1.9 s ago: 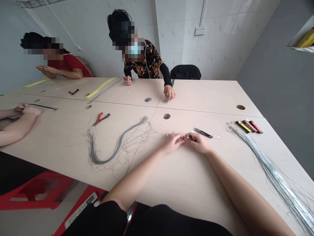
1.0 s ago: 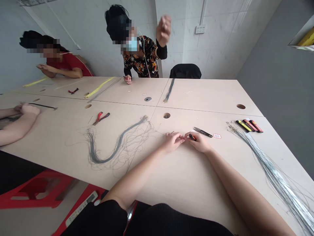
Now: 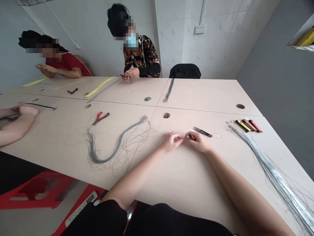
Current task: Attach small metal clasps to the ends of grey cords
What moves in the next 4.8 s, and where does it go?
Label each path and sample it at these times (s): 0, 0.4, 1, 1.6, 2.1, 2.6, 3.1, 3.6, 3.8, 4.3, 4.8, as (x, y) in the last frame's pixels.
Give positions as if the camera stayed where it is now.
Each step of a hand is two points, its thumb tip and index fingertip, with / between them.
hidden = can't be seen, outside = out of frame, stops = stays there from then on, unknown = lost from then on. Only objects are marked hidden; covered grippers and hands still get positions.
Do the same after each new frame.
orange and black lighter: (191, 137) (191, 137) (192, 137) (192, 136) (193, 136) (192, 137) (190, 138) (189, 137) (190, 137) (195, 131) (189, 133)
left hand: (183, 139)/(183, 141) (183, 139)/(182, 142) (183, 138)/(182, 141) (183, 138)/(182, 141) (182, 136)/(181, 138) (184, 138)/(183, 141) (184, 139)/(182, 142) (182, 139)/(181, 142) (183, 139)/(181, 142) (180, 131)/(179, 134) (183, 129)/(181, 132)
right hand: (186, 139)/(186, 140) (186, 138)/(186, 141) (185, 138)/(184, 139) (187, 138)/(187, 140) (186, 137)/(185, 138) (187, 139)/(184, 140) (188, 141)/(186, 141) (187, 140)/(187, 141) (187, 140)/(187, 141) (190, 134)/(190, 136) (190, 126)/(188, 137)

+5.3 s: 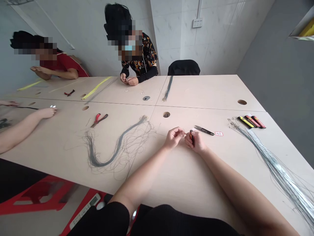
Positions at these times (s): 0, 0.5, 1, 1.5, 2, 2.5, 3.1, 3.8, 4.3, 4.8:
orange and black lighter: (192, 138) (191, 138) (189, 138) (189, 137) (188, 137) (197, 129) stops
right hand: (189, 132)/(192, 142) (187, 134)/(192, 143) (186, 135)/(190, 141) (186, 135)/(190, 141) (185, 135)/(190, 142) (188, 130)/(189, 133) (185, 131)/(186, 135) (186, 130)/(186, 135) (186, 130)/(185, 134) (186, 130)/(187, 133)

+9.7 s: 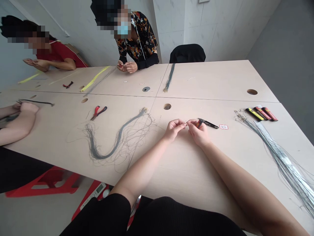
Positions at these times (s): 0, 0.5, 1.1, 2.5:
orange and black lighter: (199, 123) (189, 127) (194, 133) hidden
black thread snips: (209, 124) (209, 124) (206, 122) (189, 132)
single grey cord with metal clasp: (187, 124) (179, 121) (182, 126) (187, 135)
left hand: (187, 124)/(184, 127) (179, 119)/(175, 123) (181, 125)/(177, 126) (186, 134)/(183, 136)
right hand: (188, 122)/(188, 124) (190, 127)/(191, 129) (207, 122)/(207, 121) (187, 136)/(189, 135)

